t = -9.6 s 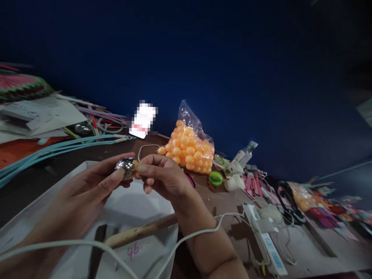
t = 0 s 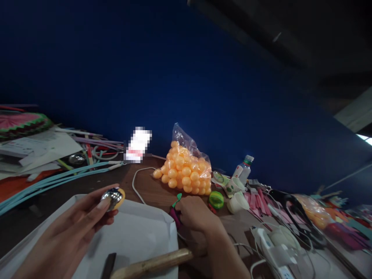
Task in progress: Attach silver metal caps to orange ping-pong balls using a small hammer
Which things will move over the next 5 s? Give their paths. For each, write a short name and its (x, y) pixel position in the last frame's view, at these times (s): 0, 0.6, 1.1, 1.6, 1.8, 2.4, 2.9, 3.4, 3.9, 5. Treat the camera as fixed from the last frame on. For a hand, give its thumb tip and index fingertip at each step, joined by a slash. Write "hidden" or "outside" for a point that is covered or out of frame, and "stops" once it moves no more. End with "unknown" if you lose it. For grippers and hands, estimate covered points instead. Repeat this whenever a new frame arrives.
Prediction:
left hand: (107, 204)/(108, 189) (106, 204)/(108, 189) (110, 201)/(111, 189) (112, 201)/(113, 190) (112, 203)/(112, 191) (112, 202)/(113, 191) (113, 201)/(113, 191) (114, 200)/(113, 190) (112, 204)/(109, 193) (115, 204)/(115, 194)
right hand: (181, 215)/(180, 217) (182, 216)/(180, 218) (183, 217)/(181, 218) (183, 217)/(182, 218) (183, 218)/(182, 219) (186, 215)/(185, 218) (191, 199)/(185, 201) (189, 200)/(182, 201) (179, 201)/(172, 203) (156, 206)/(156, 203)

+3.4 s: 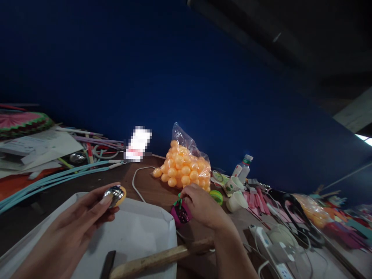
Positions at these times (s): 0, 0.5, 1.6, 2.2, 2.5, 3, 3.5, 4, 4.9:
left hand: (114, 197)/(114, 188) (113, 201)/(109, 191) (115, 201)/(115, 192) (116, 202)/(115, 192) (118, 201)/(117, 192) (124, 199)/(122, 185) (122, 200)/(122, 184) (123, 203)/(120, 181) (125, 201)/(121, 184)
right hand: (188, 198)/(181, 200) (178, 199)/(171, 201) (155, 203)/(155, 201) (153, 203)/(153, 198) (152, 203)/(156, 203) (152, 204)/(155, 201) (130, 196)/(135, 194) (129, 194)/(132, 193) (125, 195)/(132, 196)

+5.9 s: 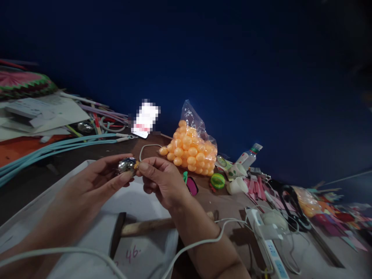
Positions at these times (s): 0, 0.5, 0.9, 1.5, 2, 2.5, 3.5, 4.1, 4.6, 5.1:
orange ball with silver metal cap: (128, 167) (128, 166) (127, 166) (127, 167) (128, 169) (129, 170) (129, 170) (130, 172) (129, 167) (123, 160)
left hand: (135, 169)/(130, 156) (137, 168)/(130, 156) (137, 169)/(130, 156) (134, 169)/(128, 156) (131, 176)/(127, 158) (132, 173)/(129, 160) (134, 174)/(130, 160) (135, 174)/(131, 162) (133, 170)/(130, 158) (125, 162)/(123, 151)
right hand: (139, 163)/(142, 168) (138, 163)/(141, 168) (138, 163)/(141, 168) (137, 164)/(142, 169) (136, 167)/(143, 170) (136, 170)/(144, 172) (137, 170)/(144, 172) (139, 172)/(143, 170) (141, 169)/(145, 168) (154, 245)/(157, 223)

